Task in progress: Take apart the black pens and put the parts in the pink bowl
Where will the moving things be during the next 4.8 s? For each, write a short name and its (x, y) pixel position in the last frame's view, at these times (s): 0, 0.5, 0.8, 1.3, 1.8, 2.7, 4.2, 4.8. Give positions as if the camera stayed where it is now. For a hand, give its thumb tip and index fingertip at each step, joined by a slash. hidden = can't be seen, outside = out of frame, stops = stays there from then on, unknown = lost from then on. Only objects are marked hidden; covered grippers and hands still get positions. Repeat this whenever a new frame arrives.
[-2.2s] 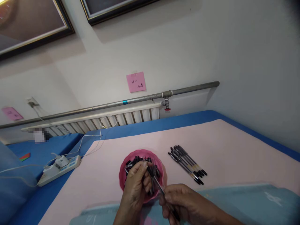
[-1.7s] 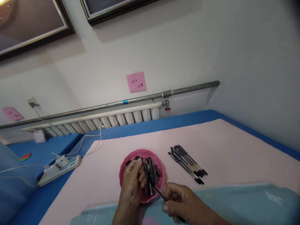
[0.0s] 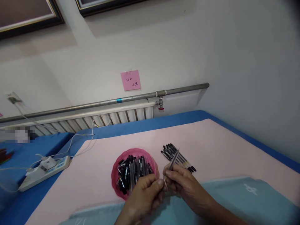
black pen: (171, 167) (171, 166) (171, 167) (165, 191) (165, 200) hidden hidden hidden
left hand: (164, 176)/(164, 191) (164, 175)/(165, 189) (165, 182)/(166, 191) (151, 168)/(157, 170) unknown
right hand: (165, 169)/(166, 176) (164, 169)/(166, 175) (165, 171)/(167, 176) (170, 206)/(169, 207) (168, 214)/(175, 212) (179, 167)/(175, 166) (166, 192)/(160, 196) (159, 195)/(161, 193)

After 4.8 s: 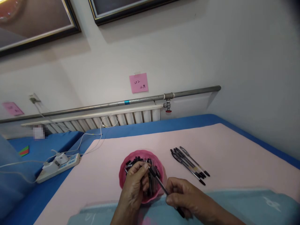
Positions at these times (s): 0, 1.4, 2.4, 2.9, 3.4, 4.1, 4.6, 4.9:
black pen: (165, 190) (169, 194) (171, 180) (174, 170) (176, 171) (176, 171) (173, 194) (172, 199)
left hand: (148, 163)/(148, 166) (139, 159)/(137, 165) (138, 160)/(138, 162) (175, 187)/(168, 193) (174, 183)/(172, 194) (175, 185)/(171, 194) (159, 170)/(159, 171) (129, 156)/(128, 161)
right hand: (168, 199)/(170, 197) (166, 193)/(169, 192) (168, 176)/(173, 184) (172, 169)/(178, 178) (174, 169)/(179, 177) (174, 168)/(178, 175) (174, 196)/(174, 199) (173, 200)/(175, 205)

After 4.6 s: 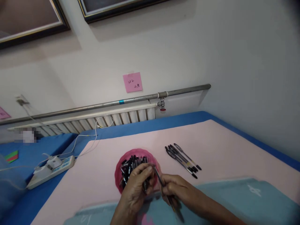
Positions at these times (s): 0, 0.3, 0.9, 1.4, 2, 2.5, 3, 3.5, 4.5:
black pen: (165, 189) (166, 194) (152, 173) hidden hidden hidden hidden hidden hidden
black pen: hidden hidden hidden hidden (158, 187) (162, 183) (161, 187) (161, 186) (164, 184)
left hand: (152, 167)/(153, 168) (124, 155)/(123, 161) (128, 156)/(129, 158) (128, 162)/(129, 160) (142, 160)/(144, 167) unknown
right hand: (167, 191)/(167, 194) (166, 195)/(167, 199) (153, 164)/(151, 164) (186, 168)/(182, 168) (166, 193)/(164, 193) (166, 185)/(164, 188) (163, 190)/(164, 188) (160, 183)/(159, 190) (163, 184)/(164, 184)

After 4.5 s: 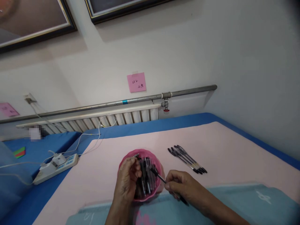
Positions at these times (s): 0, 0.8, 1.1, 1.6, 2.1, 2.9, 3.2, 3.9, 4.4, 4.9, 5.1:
black pen: (168, 186) (166, 187) (166, 188) (169, 191) (172, 183) (172, 166) (172, 166) (173, 167) (175, 166) hidden hidden
left hand: (137, 159)/(137, 161) (131, 157)/(129, 159) (150, 164)/(150, 166) (115, 154)/(114, 157) (133, 162)/(132, 161) (172, 183)/(172, 195) (173, 181)/(168, 190) (165, 178)/(171, 189) (161, 171)/(165, 178) (140, 164)/(139, 168) (136, 165)/(136, 163)
right hand: (167, 186)/(168, 186) (165, 186)/(167, 192) (164, 185)/(166, 193) (169, 191)/(169, 193) (169, 179)/(171, 182) (170, 165)/(173, 173) (169, 167)/(171, 174) (171, 167)/(172, 172) (173, 165)/(172, 171) (188, 163)/(184, 163) (192, 167)/(187, 168)

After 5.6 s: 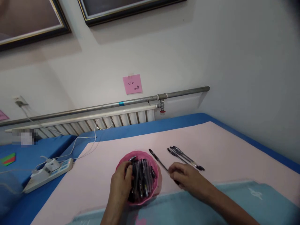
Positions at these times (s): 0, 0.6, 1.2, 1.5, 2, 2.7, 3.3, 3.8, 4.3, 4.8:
black pen: (166, 169) (161, 186) (160, 189) (158, 191) (158, 188) (160, 190) (162, 183) (163, 180) (169, 165) (169, 167)
left hand: (133, 163)/(134, 163) (123, 158)/(122, 162) (144, 165)/(148, 166) (142, 164)/(145, 166) (143, 165)/(145, 164) (144, 164)/(147, 166) (146, 167)/(146, 165) (125, 159)/(124, 162) (168, 186)/(162, 187) (170, 184)/(162, 188)
right hand: (174, 175)/(170, 177) (170, 196)/(166, 195) (169, 197)/(163, 199) (164, 201)/(163, 197) (160, 190)/(163, 198) (160, 185)/(162, 192) (161, 181)/(164, 185) (161, 178)/(163, 183) (166, 168)/(171, 177) (167, 169)/(170, 176)

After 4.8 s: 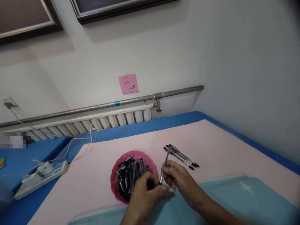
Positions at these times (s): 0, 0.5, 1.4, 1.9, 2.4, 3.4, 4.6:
black pen: (165, 166) (164, 168) (153, 200) (149, 173) hidden hidden hidden
black pen: hidden hidden hidden hidden (180, 157) (153, 184) (155, 187)
left hand: (166, 183)/(158, 187) (164, 182)/(162, 190) (120, 158)/(120, 164) (119, 155)/(119, 165) (127, 159)/(128, 159) (141, 161)/(144, 164) (141, 164)/(142, 165)
right hand: (163, 167)/(166, 174) (163, 169)/(166, 177) (166, 206)/(165, 210) (147, 171)/(146, 172) (183, 156)/(180, 159) (163, 190)/(159, 192) unknown

